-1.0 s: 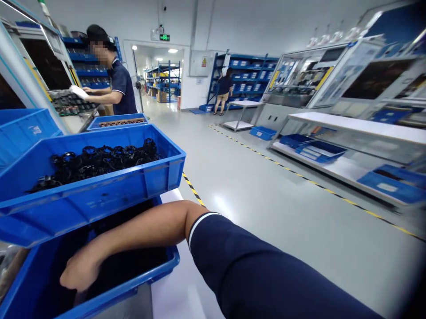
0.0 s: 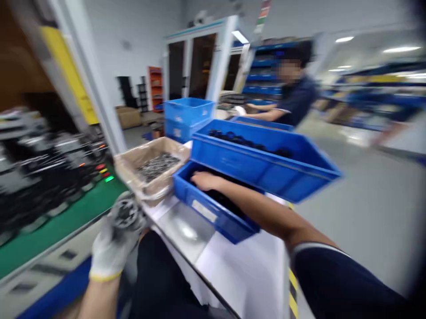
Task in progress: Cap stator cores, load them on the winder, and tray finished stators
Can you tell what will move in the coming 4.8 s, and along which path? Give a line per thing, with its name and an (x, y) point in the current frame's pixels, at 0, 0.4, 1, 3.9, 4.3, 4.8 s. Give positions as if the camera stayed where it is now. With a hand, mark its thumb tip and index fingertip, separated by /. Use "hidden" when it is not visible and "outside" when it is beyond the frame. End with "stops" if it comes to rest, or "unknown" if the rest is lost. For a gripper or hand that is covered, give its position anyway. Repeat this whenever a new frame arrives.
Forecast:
steel stator core: (125, 213) (125, 223) (138, 219) (188, 221) (188, 221) hidden
black plastic end cap: hidden (151, 207) (145, 219) (187, 226) (189, 225) hidden
black plastic end cap: hidden hidden hidden hidden (201, 133) (158, 213)
left hand: (101, 217)/(121, 199) (103, 222)/(127, 202) (123, 221)/(137, 201) (191, 224)/(188, 213) (195, 226)/(189, 215) unknown
right hand: (193, 188)/(193, 184) (151, 209)/(145, 185) (147, 234)/(144, 211) unknown

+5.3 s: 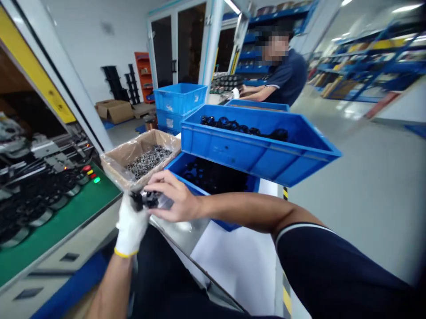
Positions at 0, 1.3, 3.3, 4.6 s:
steel stator core: hidden (133, 216) (146, 202) (149, 214)
black plastic end cap: (150, 200) (144, 213) hidden hidden
right hand: (146, 214)/(144, 190) (149, 219)/(136, 208) (158, 200)/(142, 194) (154, 213)/(146, 206)

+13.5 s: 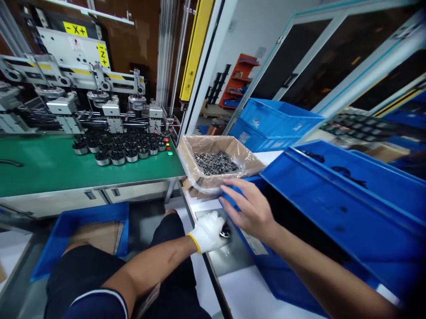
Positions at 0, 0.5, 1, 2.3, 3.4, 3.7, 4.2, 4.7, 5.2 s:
steel stator core: hidden (224, 230) (223, 231) (195, 204) (195, 212) (198, 213) (207, 204) (218, 196) (206, 214)
black plastic end cap: hidden hidden hidden hidden hidden hidden hidden (215, 195) (207, 204)

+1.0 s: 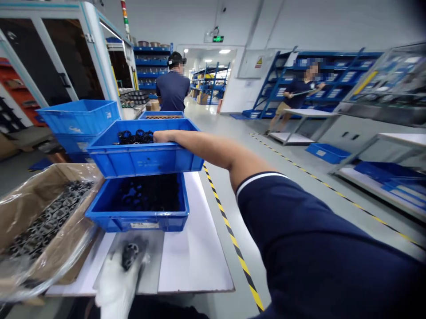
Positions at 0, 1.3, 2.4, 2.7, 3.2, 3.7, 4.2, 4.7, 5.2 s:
steel stator core: (130, 254) outside outside outside outside outside outside outside outside
left hand: (135, 249)/(124, 243) outside outside outside unknown
right hand: (150, 142)/(158, 147) outside outside outside outside outside outside outside outside

